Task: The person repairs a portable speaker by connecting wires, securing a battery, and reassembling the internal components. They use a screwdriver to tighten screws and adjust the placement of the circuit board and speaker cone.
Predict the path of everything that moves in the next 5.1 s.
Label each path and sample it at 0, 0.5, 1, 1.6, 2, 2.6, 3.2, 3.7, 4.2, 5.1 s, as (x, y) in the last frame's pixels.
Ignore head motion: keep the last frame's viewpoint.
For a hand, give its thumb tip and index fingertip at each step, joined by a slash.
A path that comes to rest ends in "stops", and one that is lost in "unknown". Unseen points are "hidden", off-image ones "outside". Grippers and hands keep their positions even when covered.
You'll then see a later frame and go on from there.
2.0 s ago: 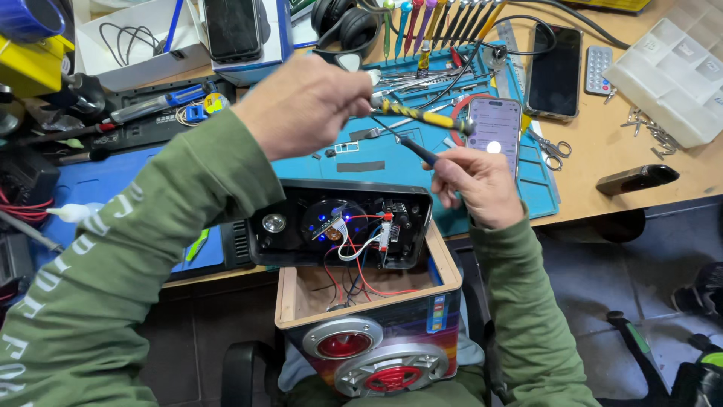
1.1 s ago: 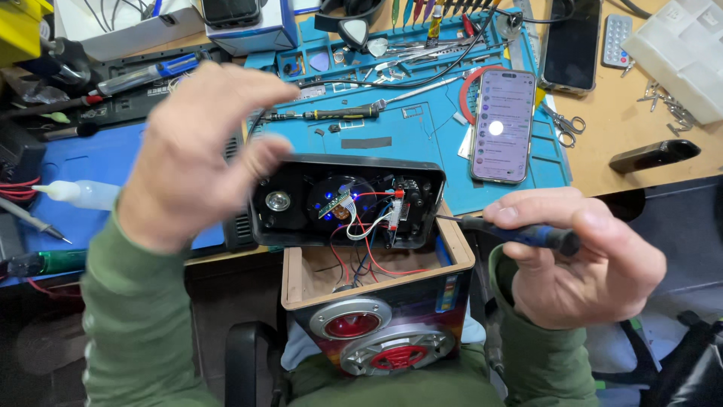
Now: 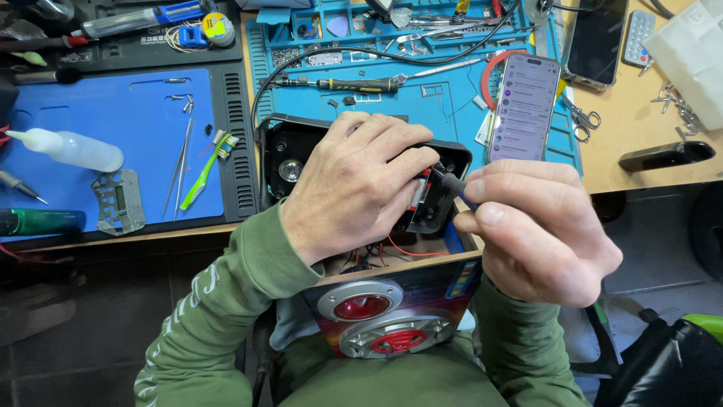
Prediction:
dark blue-handled screwdriver: (460, 189) (443, 188) (434, 178) (438, 168) (448, 159) (444, 159) (442, 158) (448, 161) (450, 160) (456, 159)
left hand: (420, 171)/(433, 158) (414, 176)/(421, 162) (409, 176)/(421, 154) (400, 158)/(431, 146) (403, 155)/(428, 145) (448, 150)/(457, 158) (458, 159)/(456, 158) (453, 168)/(444, 161) (444, 160)/(448, 167) (406, 150)/(433, 158)
right hand: (462, 218)/(495, 214) (443, 212)/(458, 207) (459, 180)/(445, 195) (472, 175)/(450, 190) (489, 180)/(458, 172) (448, 187)/(445, 181) (469, 188)/(443, 191) (477, 176)/(447, 181) (502, 181)/(445, 184) (484, 169)/(461, 172)

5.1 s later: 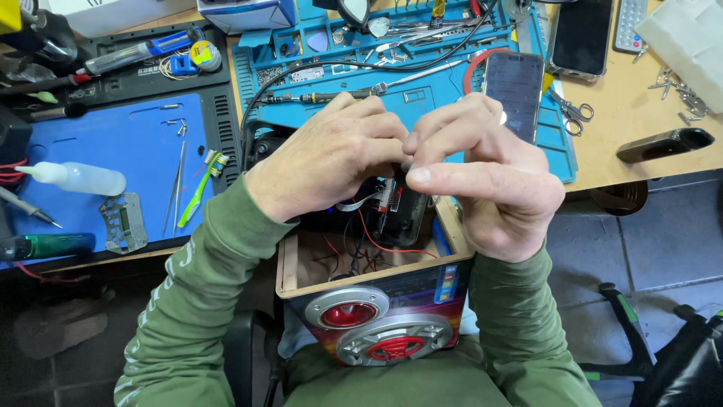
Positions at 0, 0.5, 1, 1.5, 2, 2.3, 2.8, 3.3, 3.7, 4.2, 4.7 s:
dark blue-handled screwdriver: (408, 165) (510, 181) (448, 193) hidden hidden hidden hidden (439, 203) stops
left hand: (384, 156)/(409, 162) (412, 145)/(401, 147) (390, 116)/(379, 114) (432, 193)/(436, 192) (428, 187)/(431, 189) (427, 185)/(436, 188) (431, 191)/(439, 189) (435, 191)/(441, 195) (448, 198)/(438, 199) (441, 180)/(439, 190) (425, 196)/(426, 196)
right hand: (437, 173)/(414, 178) (593, 213)/(619, 191) (484, 183)/(470, 198) (466, 197)/(440, 200) (450, 210)/(435, 209) (427, 209)/(436, 206) (443, 204)/(444, 207) (429, 219)/(442, 214) (482, 222)/(434, 231) (475, 213)/(428, 226) (454, 248)/(426, 232)

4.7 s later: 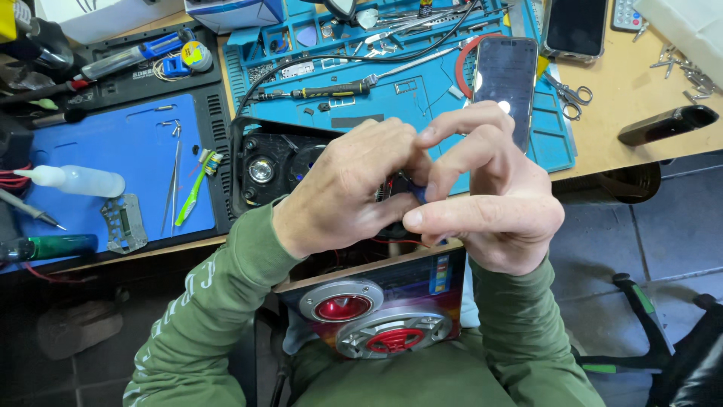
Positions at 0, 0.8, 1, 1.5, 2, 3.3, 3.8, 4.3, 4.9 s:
dark blue-handled screwdriver: (421, 194) (421, 194) (421, 194) (438, 192) (457, 191) (507, 170) (505, 161) (509, 166) (505, 171)
left hand: (411, 186)/(410, 185) (425, 189)/(442, 166) (427, 187)/(409, 180) (418, 157)/(400, 168) (417, 143)/(395, 178) (353, 92)/(346, 97) (359, 127)/(369, 113) (363, 63)/(367, 76) (349, 76)/(335, 91)
right hand: (433, 236)/(407, 221) (466, 195)/(418, 217) (437, 235)/(409, 220) (472, 190)/(431, 203) (509, 203)/(486, 202) (562, 184)/(587, 174) (563, 182)/(577, 167) (564, 186)/(585, 172) (560, 194)/(580, 183)

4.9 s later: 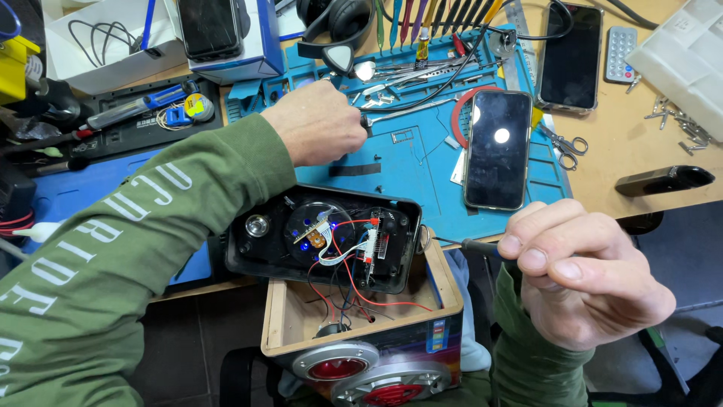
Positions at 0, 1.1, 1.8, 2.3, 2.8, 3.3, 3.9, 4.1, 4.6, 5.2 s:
dark blue-handled screwdriver: (486, 250) (323, 327) (310, 353) (360, 331) (332, 326) (334, 321) (320, 319) (324, 321) (336, 327) (334, 341)
black speaker panel with circuit board: (325, 237) (325, 237) (325, 237) (325, 237) (315, 231) (315, 233) (315, 231) (308, 234) (316, 225) (310, 229)
left hand: (342, 124)/(328, 139) (350, 315)/(348, 303) (331, 327)/(337, 310) (337, 306)/(333, 272) (321, 287)/(312, 201) (323, 289)/(309, 202) (321, 285)/(311, 203) (326, 293)/(329, 230) (356, 283)/(344, 268) (364, 284)/(339, 271)
right hand: (541, 278)/(560, 271) (341, 312)/(333, 295) (319, 349)/(325, 321) (343, 389)/(349, 373) (346, 364)/(340, 374) (369, 377)/(354, 382) (357, 374)/(336, 364) (353, 349)/(344, 366) (362, 376)/(347, 363) (340, 373)/(330, 374)

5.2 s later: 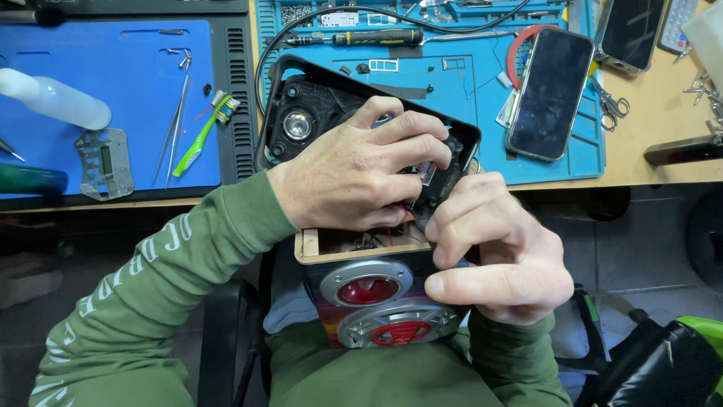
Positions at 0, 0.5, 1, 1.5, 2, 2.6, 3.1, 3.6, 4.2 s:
dark blue-handled screwdriver: (434, 245) (434, 232) (423, 230) (425, 231) (431, 228) (432, 227) (457, 236) (548, 198) (480, 189)
left hand: (418, 210)/(397, 191) (415, 211)/(407, 187) (415, 205)/(405, 188) (417, 210)/(407, 188) (419, 211)/(409, 191) (422, 209)/(402, 194) (422, 206)/(402, 193) (439, 204)/(408, 197) (441, 198)/(429, 198)
right hand: (442, 279)/(425, 281) (462, 266)/(438, 288) (470, 277)/(431, 296) (478, 293)/(431, 304) (439, 287)/(436, 275) (449, 285)/(438, 281) (484, 265)/(453, 275) (526, 199)/(547, 160) (430, 231)/(434, 195)

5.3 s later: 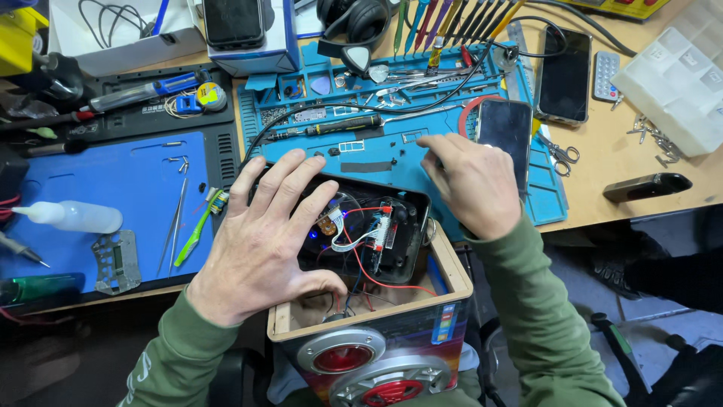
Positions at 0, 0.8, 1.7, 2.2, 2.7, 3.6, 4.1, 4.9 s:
dark blue-handled screwdriver: hidden (456, 241) (467, 224) (452, 189) (441, 197) stops
black speaker panel with circuit board: (337, 224) (323, 232) (335, 218) (323, 219) (325, 217) (333, 218) stops
wooden speaker cabinet with red cones: (373, 337) (373, 337) (386, 333) (383, 323) (385, 327) (384, 335) stops
left hand: (359, 295)/(332, 184) (333, 298)/(321, 199) (364, 320)/(365, 296) (356, 313)/(361, 308) (364, 300)/(358, 283) (374, 273)/(381, 192) (377, 270)/(382, 194) (391, 265)/(385, 193)
right hand: (425, 163)/(422, 143) (425, 238)/(419, 199) (433, 226)/(415, 181) (414, 189)/(403, 172) (412, 191)/(401, 179) (411, 197)/(400, 182) stops

